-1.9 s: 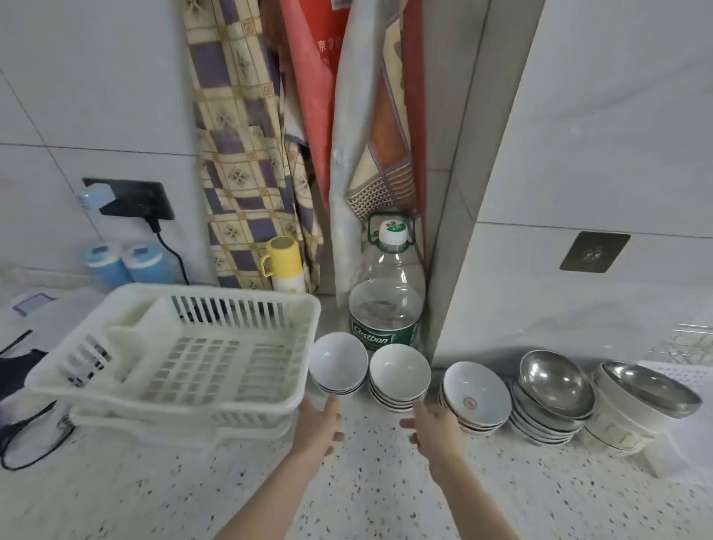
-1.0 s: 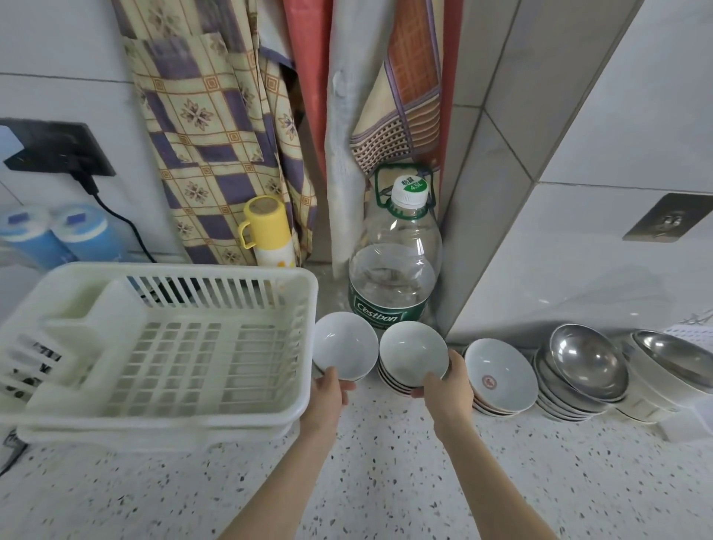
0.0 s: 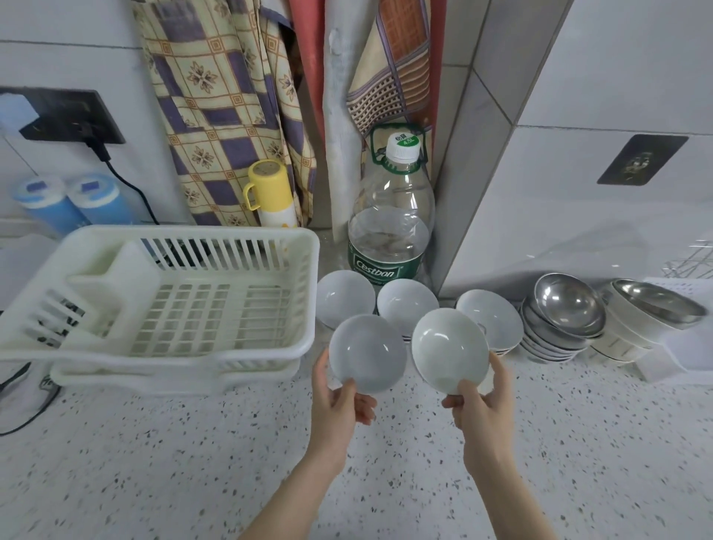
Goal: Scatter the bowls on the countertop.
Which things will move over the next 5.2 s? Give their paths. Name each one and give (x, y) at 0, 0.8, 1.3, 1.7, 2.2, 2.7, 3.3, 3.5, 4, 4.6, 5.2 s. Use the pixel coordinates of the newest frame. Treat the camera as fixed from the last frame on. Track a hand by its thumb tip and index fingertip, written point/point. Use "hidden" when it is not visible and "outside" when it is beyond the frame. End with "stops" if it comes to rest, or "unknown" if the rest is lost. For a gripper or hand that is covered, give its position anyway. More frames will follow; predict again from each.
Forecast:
white ceramic bowl: (368, 353) (339, 379) (339, 377) (340, 377) (340, 374) (340, 375) (347, 375) stops
white ceramic bowl: (450, 351) (415, 381) (411, 380) stops
white ceramic bowl: (344, 296) (344, 296) (344, 296) (344, 296) (344, 296) (344, 296) (344, 296) (344, 296) (344, 299) (362, 310) (346, 431)
white ceramic bowl: (407, 304) (407, 304) (407, 304) (407, 304) (407, 304) (407, 304) (407, 304) (407, 304) (407, 302) (452, 322) (465, 425)
left hand: (352, 379)/(336, 346) (325, 405)/(308, 371) (327, 402)/(309, 371) (329, 400)/(309, 370) (330, 397)/(311, 367) (331, 394)/(307, 366) (354, 324)/(316, 310) (344, 316)/(318, 300) (335, 325)/(331, 303) (354, 342)/(336, 303) (333, 470)/(309, 426)
right hand: (462, 388)/(476, 347) (437, 406)/(442, 368) (431, 405)/(438, 368) (427, 403)/(437, 370) (426, 400)/(438, 368) (427, 393)/(439, 366) (427, 326)/(428, 336) (423, 318)/(427, 327) (429, 330)/(427, 306) (472, 357)/(480, 319) (488, 458)/(488, 406)

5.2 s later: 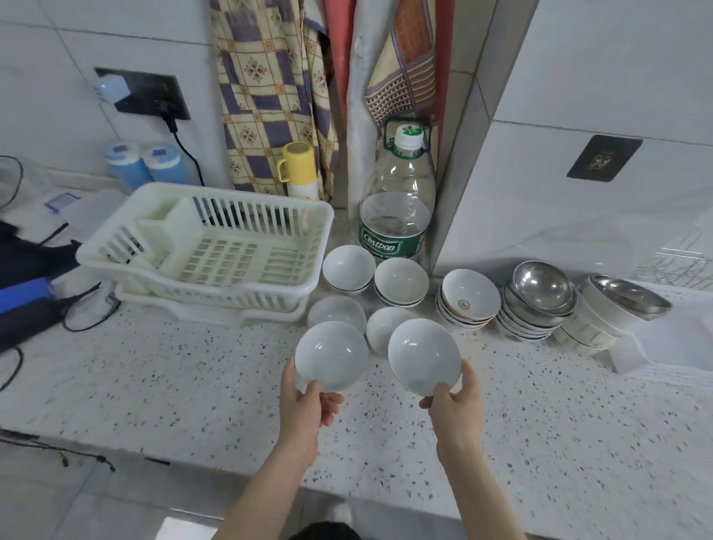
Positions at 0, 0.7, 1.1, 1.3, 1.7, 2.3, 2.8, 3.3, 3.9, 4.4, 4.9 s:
white ceramic bowl: (332, 356) (218, 354) (204, 340) (206, 336) stops
white ceramic bowl: (424, 356) (317, 366) (275, 352) (271, 348) (268, 345) stops
left hand: (318, 383)/(304, 348) (206, 383)/(195, 350) (186, 364)/(182, 332) (187, 358)/(182, 329) (188, 359)/(184, 328) (192, 355)/(189, 325) (193, 350)/(185, 326) (277, 329)/(282, 333) (349, 284)/(341, 285) (339, 294)/(334, 270) (342, 285)/(327, 263)
right hand: (444, 392)/(452, 354) (335, 395)/(346, 359) (293, 374)/(301, 341) (288, 369)/(295, 338) (286, 365)/(297, 334) (283, 366)/(296, 341) (282, 356)/(300, 337) (373, 330)/(360, 332) (419, 296)/(422, 309) (420, 298)/(423, 299) (425, 295)/(427, 288)

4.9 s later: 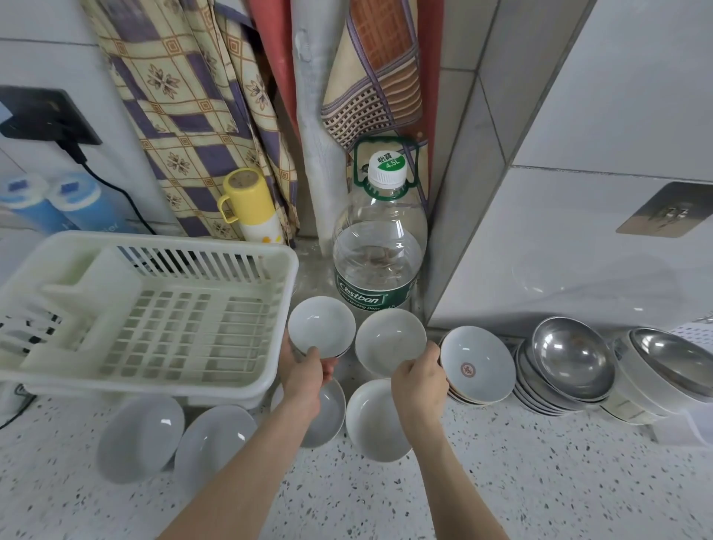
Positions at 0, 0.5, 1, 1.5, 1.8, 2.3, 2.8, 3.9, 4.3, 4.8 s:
white ceramic bowl: (321, 326) (336, 346) (297, 489) (284, 523) (284, 514) (285, 512) (283, 508) (280, 501) stops
off-white ceramic bowl: (391, 342) (420, 365) (410, 477) (385, 533) (384, 529) (380, 522) (376, 514) (382, 521) stops
left hand: (315, 354)/(295, 323) (323, 378)/(306, 339) (266, 521)/(263, 456) outside/(254, 490) outside/(257, 485) outside/(257, 486) outside/(258, 480) outside (403, 473)/(404, 474) (450, 372)/(436, 341)
right hand: (419, 366)/(421, 353) (446, 403)/(439, 381) (443, 519)/(455, 476) outside/(431, 532) outside/(427, 527) outside/(422, 526) outside/(414, 526) outside (503, 498)/(502, 477) (527, 439)/(517, 423)

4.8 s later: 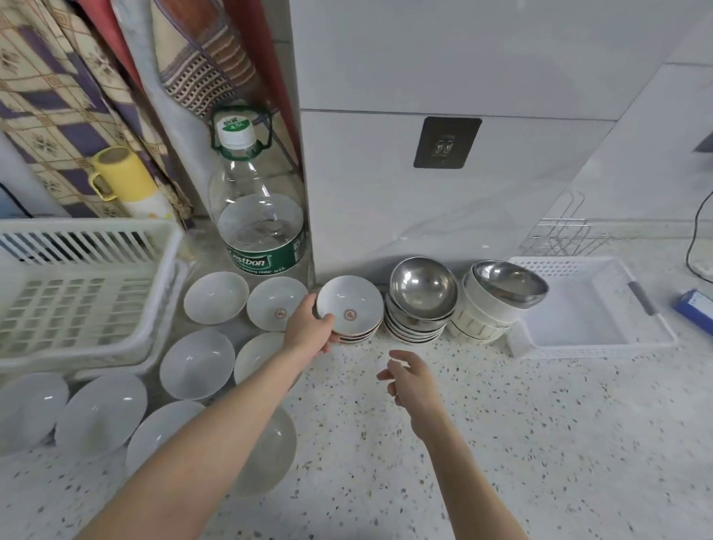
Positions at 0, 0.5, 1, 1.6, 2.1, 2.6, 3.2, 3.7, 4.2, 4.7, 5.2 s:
white bowl with red emblem: (350, 305) (339, 299) (271, 322) (246, 352) (252, 387) (245, 424) (267, 448) (343, 480) (347, 475) (340, 470) (340, 468)
white ceramic bowl: hidden (375, 311) (351, 306) (345, 306) (356, 398) (348, 382) stops
left hand: (329, 316)/(320, 293) (312, 318)/(315, 283) (256, 353)/(258, 326) (228, 383)/(230, 352) (235, 419)/(235, 386) (224, 457)/(224, 418) (235, 473)/(241, 423) (307, 479)/(323, 445) (347, 520)/(331, 441) (339, 520)/(329, 443) (336, 519)/(326, 438)
right hand: (392, 361)/(388, 352) (390, 346)/(378, 355) (365, 328)/(364, 338) (366, 333)/(364, 318) (383, 423)/(383, 398) (373, 407)/(376, 383) (363, 397)/(367, 391) (379, 469)/(373, 496) (385, 480)/(374, 489) (374, 473)/(362, 478) (374, 473)/(365, 485)

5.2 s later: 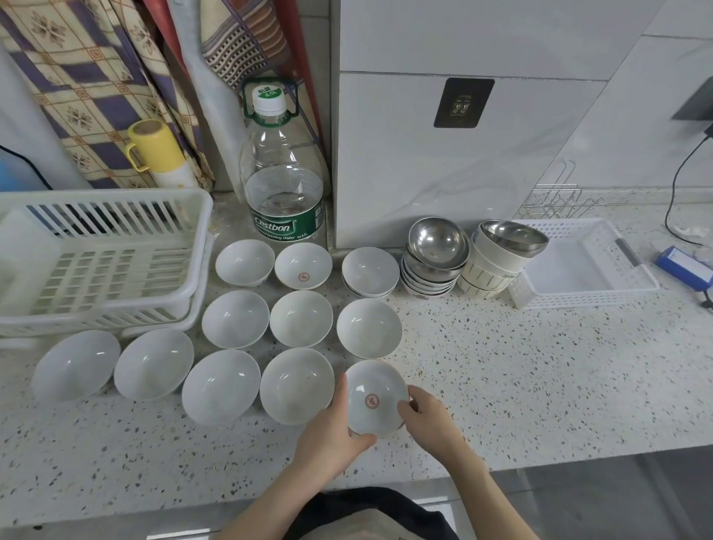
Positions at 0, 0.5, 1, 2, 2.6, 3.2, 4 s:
white ceramic bowl: (370, 271) (370, 271) (370, 271) (369, 267) (353, 272) (364, 301) (414, 343)
stainless steel bowl: (438, 243) (438, 243) (438, 243) (443, 232) (471, 313) (439, 331) (440, 326)
left hand: (376, 435)/(361, 372) (362, 388)/(343, 357) (355, 275)/(331, 268) (342, 280)/(346, 261) (327, 299)/(327, 273) (344, 333)/(336, 305) (388, 371)/(379, 338)
right hand: (403, 402)/(397, 411) (401, 382)/(397, 400) (474, 264)/(470, 274) (476, 248)/(476, 254) (498, 348)/(502, 356) (472, 344)/(470, 349) (467, 329)/(469, 324)

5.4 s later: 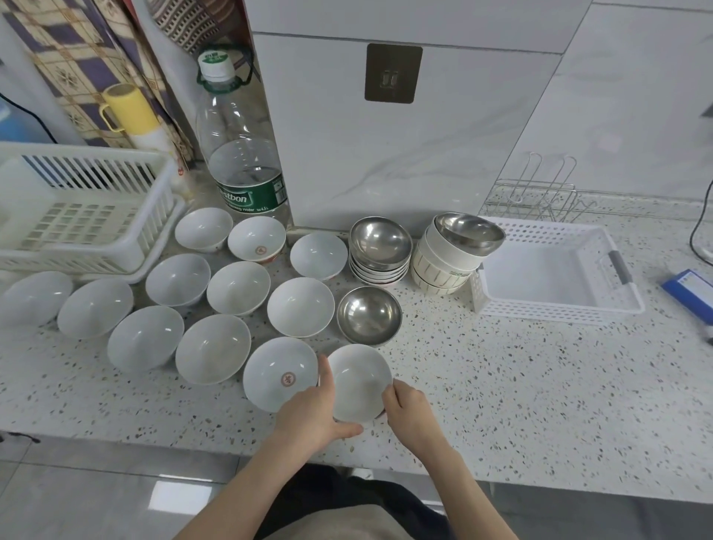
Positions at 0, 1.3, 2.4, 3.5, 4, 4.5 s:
stainless steel bowl: (380, 243) (380, 243) (316, 254) (404, 326) (442, 332) (431, 322)
white ceramic bowl: hidden hidden (381, 249) (479, 293) (514, 320) (510, 333)
left hand: (360, 424)/(321, 348) (363, 233)/(341, 232) (299, 278)/(304, 270) (376, 331)/(375, 302) (429, 350)/(415, 323) (419, 343)/(397, 316)
right hand: (386, 385)/(387, 410) (423, 300)/(415, 302) (399, 266)/(408, 267) (498, 326)/(506, 300) (543, 346)/(542, 321) (544, 353)/(537, 329)

